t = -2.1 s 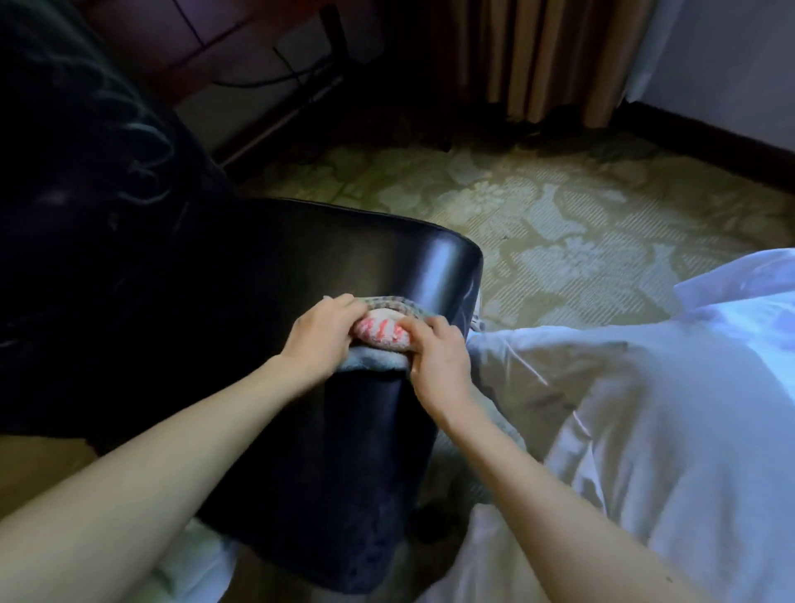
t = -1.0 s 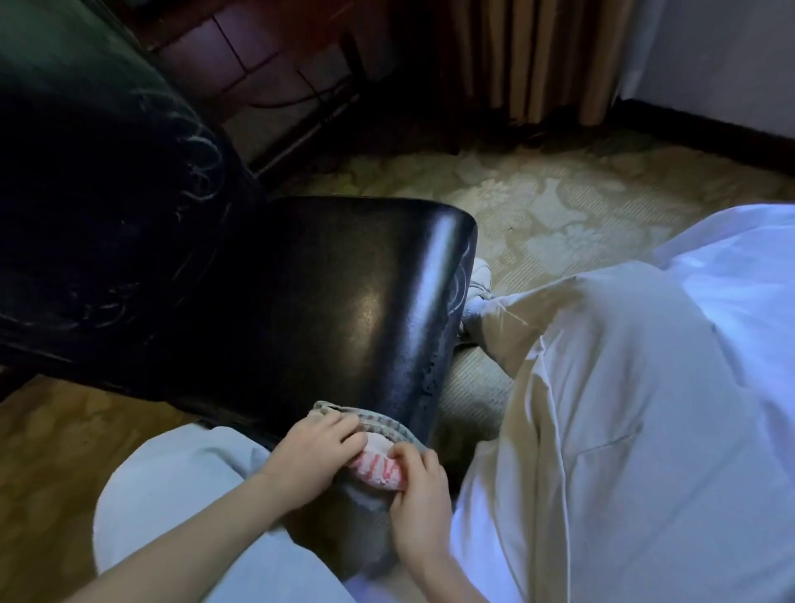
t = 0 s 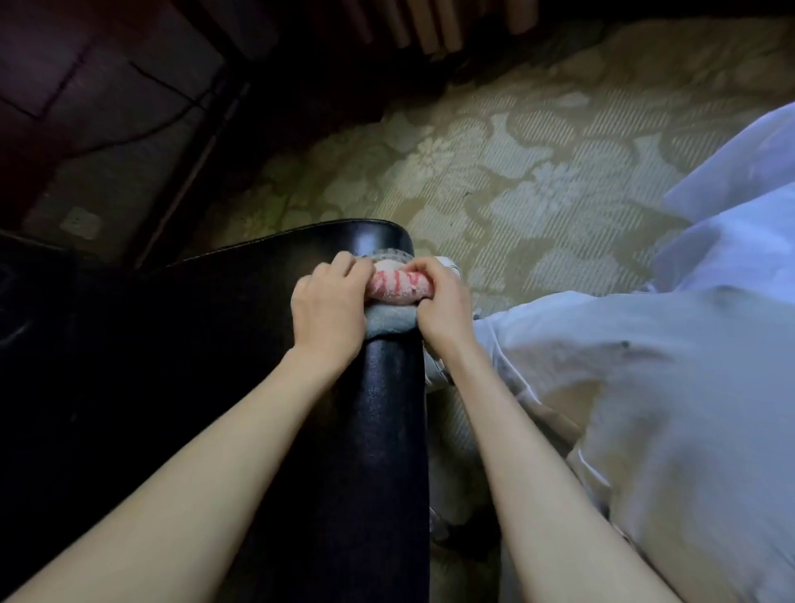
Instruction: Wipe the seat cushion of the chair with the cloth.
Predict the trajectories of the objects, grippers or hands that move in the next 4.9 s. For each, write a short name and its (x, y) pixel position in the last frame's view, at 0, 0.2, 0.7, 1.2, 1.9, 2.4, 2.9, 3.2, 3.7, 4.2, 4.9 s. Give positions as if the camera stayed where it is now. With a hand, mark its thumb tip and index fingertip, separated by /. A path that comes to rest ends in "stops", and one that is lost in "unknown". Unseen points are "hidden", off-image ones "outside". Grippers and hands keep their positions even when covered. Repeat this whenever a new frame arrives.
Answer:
pink-striped and blue-grey cloth: (395, 291) (392, 223) (378, 303) outside outside (402, 432) (380, 221) (364, 246) (259, 492) (285, 602) (313, 568)
black leather swivel chair: (137, 385) (137, 385) (137, 385) (137, 385) (137, 385) (137, 385) (137, 385) (137, 385) (137, 385) (91, 420) (42, 447)
left hand: (350, 298)/(359, 281) (352, 213)/(359, 203) (341, 309)/(355, 279) outside outside (368, 429)/(378, 419) (342, 218)/(349, 203) (321, 254)/(332, 233) (239, 526)/(241, 491) outside/(247, 586) (274, 591)/(332, 569)
right hand: (432, 310)/(401, 273) (427, 242)/(396, 210) (415, 326)/(392, 285) outside outside (441, 463)/(413, 421) (415, 238)/(388, 211) (403, 249)/(373, 222) (281, 470)/(261, 452) outside/(292, 584) (327, 586)/(276, 546)

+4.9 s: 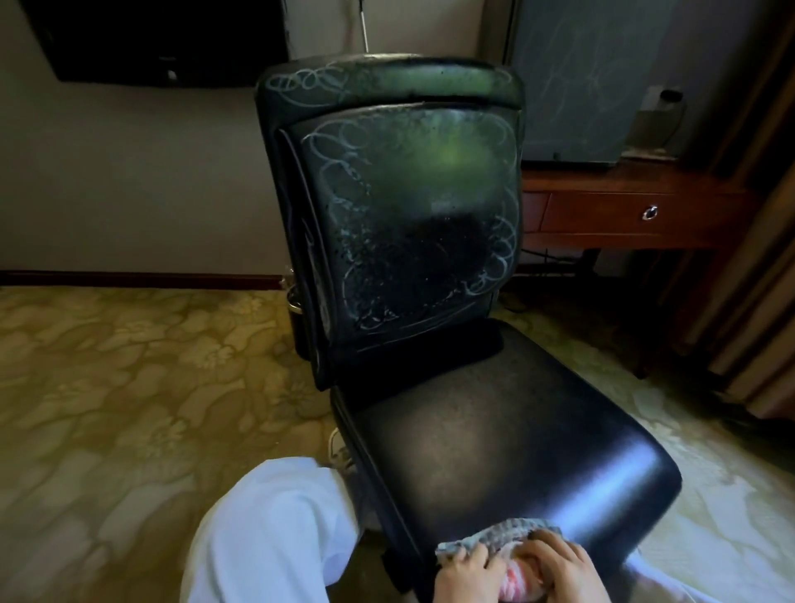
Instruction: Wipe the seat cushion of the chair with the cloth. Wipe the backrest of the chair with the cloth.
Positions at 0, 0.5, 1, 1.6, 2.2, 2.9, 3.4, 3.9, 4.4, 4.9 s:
pink-striped and blue-grey cloth: (518, 562) (596, 564) (398, 399) (202, 190) (259, 289) (257, 293) (232, 300) (237, 308) (278, 415) (212, 257)
black leather swivel chair: (422, 342) (401, 376) (376, 335) (330, 348) (372, 308) (372, 308) (315, 412) (317, 434) (319, 356) (319, 356)
left hand: (485, 542)/(508, 576) (563, 564)/(561, 540) (348, 424)/(377, 406) (172, 215)/(166, 161) (238, 305)/(241, 270) (238, 312)/(238, 272) (191, 330)/(194, 280) (206, 327)/(208, 279) (238, 433)/(262, 391) (161, 273)/(175, 214)
right hand: (521, 580)/(517, 527) (619, 570)/(593, 518) (451, 411)/(425, 373) (261, 210)/(224, 168) (297, 299)/(278, 280) (295, 303)/(277, 282) (294, 317)/(259, 276) (294, 338)/(264, 287) (321, 443)/(297, 399) (255, 289)/(248, 243)

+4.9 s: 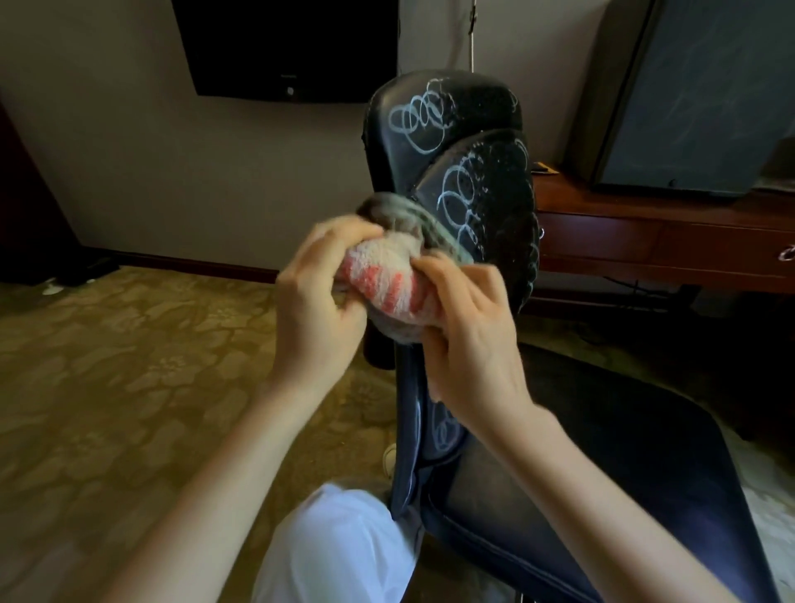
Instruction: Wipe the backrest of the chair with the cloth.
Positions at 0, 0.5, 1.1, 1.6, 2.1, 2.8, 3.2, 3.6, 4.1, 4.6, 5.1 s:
pink-striped and blue-grey cloth: (393, 271) (405, 422) (406, 327) (408, 413) (398, 342) (390, 336) (392, 315) (401, 409) (432, 420) (394, 353) (395, 425)
black leather swivel chair: (528, 379) (528, 379) (528, 379) (528, 379) (528, 379) (502, 367) (510, 365) (501, 387) (510, 364) (519, 383) (491, 383)
left hand: (344, 282)/(368, 229) (361, 436)/(390, 390) (364, 347)/(379, 295) (365, 435)/(391, 386) (363, 364)/(376, 315) (367, 352)/(381, 312) (367, 333)/(380, 292) (378, 427)/(395, 387) (382, 437)/(410, 399) (371, 375)/(384, 326) (369, 442)/(391, 402)
right hand: (432, 307)/(424, 261) (430, 445)/(421, 409) (441, 348)/(429, 311) (440, 430)/(424, 403) (432, 354)/(421, 326) (412, 335)/(415, 317) (417, 324)/(411, 297) (442, 431)/(429, 390) (469, 426)/(457, 396) (434, 370)/(427, 338) (424, 441)/(423, 410)

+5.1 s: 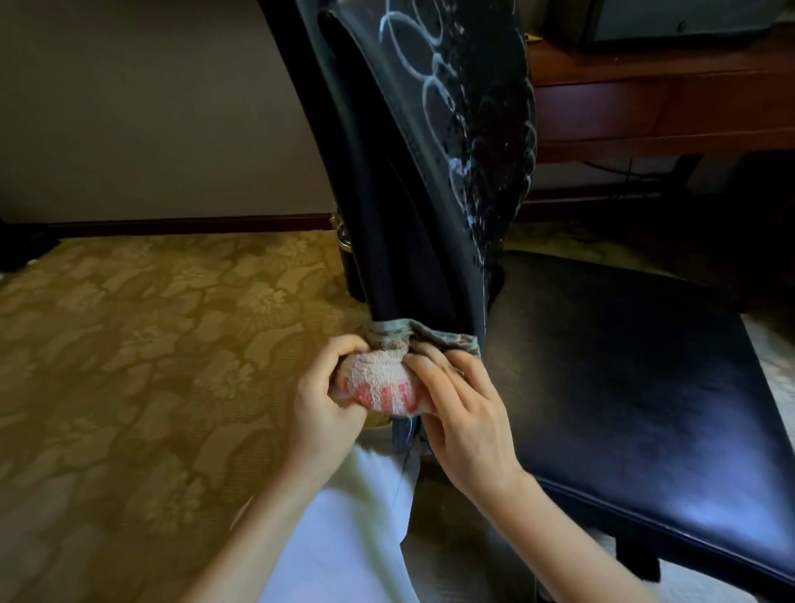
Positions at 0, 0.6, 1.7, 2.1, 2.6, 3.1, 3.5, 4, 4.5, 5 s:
pink-striped and blue-grey cloth: (385, 373) (397, 409) (410, 435) (420, 448) (413, 368) (417, 447) (431, 460) (435, 448) (440, 467) (436, 421)
black leather swivel chair: (497, 305) (495, 314) (492, 330) stops
left hand: (357, 397)/(374, 348) (369, 430)/(389, 381) (371, 447)/(393, 423) (379, 456)/(401, 443) (366, 388)/(381, 346) (367, 459)/(400, 430) (407, 446)/(424, 441) (438, 432)/(437, 421) (431, 467)/(427, 446) (442, 388)/(433, 381)
right hand: (423, 384)/(417, 349) (431, 418)/(422, 385) (440, 437)/(437, 412) (453, 450)/(440, 426) (465, 368)/(454, 341) (438, 465)/(434, 427) (433, 479)/(438, 440) (416, 471)/(439, 428) (435, 479)/(435, 450) (433, 463)/(439, 403)

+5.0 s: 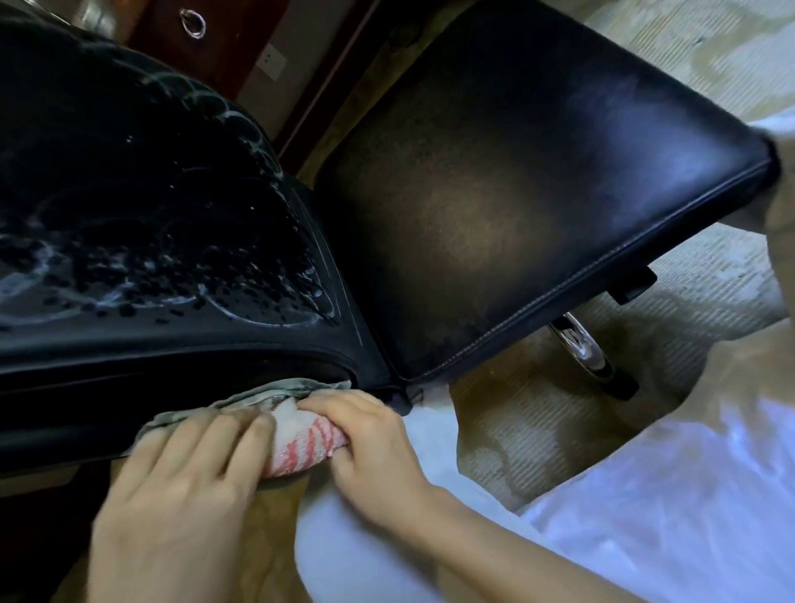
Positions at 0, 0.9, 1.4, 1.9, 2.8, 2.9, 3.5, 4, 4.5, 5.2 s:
pink-striped and blue-grey cloth: (293, 433) (359, 423) (39, 455) (269, 436) (188, 450) (79, 476) (314, 427) (404, 415) (345, 424) outside
left hand: (234, 437)/(248, 418) (325, 454)/(330, 440) outside (213, 444)/(236, 415) (107, 468)/(138, 449) outside/(1, 468) (278, 445)/(284, 428) (378, 427)/(377, 424) (309, 430)/(321, 424) unknown
right hand: (342, 445)/(303, 401) (383, 433)/(366, 434) (144, 493)/(71, 421) (325, 441)/(282, 409) (261, 451)/(200, 418) (179, 470)/(104, 423) (345, 433)/(315, 416) (420, 428)/(407, 424) (371, 434)/(341, 412) outside

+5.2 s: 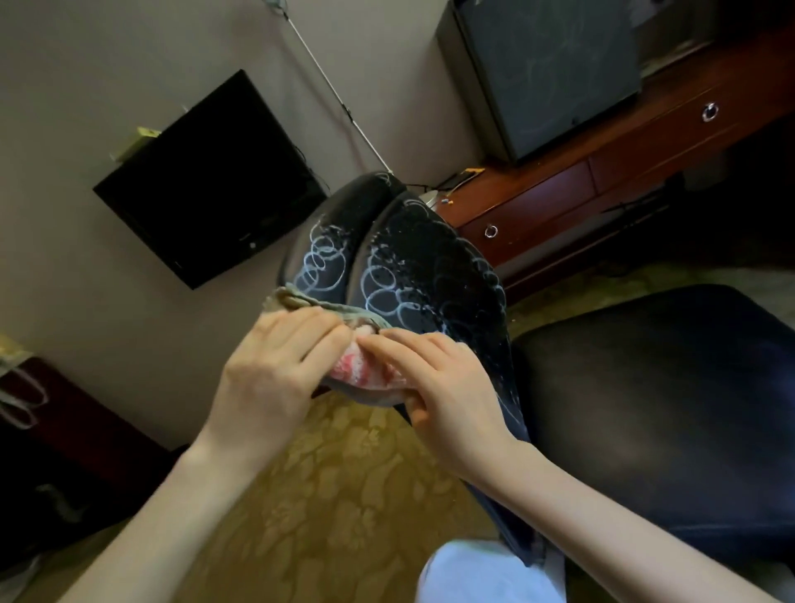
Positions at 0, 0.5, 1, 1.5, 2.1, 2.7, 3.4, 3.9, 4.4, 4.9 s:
pink-striped and blue-grey cloth: (358, 361) (300, 304) (327, 251) (359, 218) (331, 288) (376, 234) (395, 186) (368, 244) (369, 285) (392, 238)
left hand: (332, 346)/(340, 328) (252, 306)/(302, 272) (297, 235)/(330, 231) (332, 206)/(353, 203) (328, 293)/(331, 277) (376, 249)/(369, 217) (384, 186)/(388, 178) (365, 258)/(353, 237) (369, 303)/(357, 266) (391, 251)/(382, 222)
right hand: (417, 397)/(367, 330) (348, 297)/(308, 254) (369, 250)/(339, 220) (386, 225)/(368, 205) (327, 306)/(330, 266) (379, 246)/(373, 221) (399, 195)/(394, 173) (377, 256)/(365, 230) (371, 300)/(359, 265) (395, 252)/(389, 225)

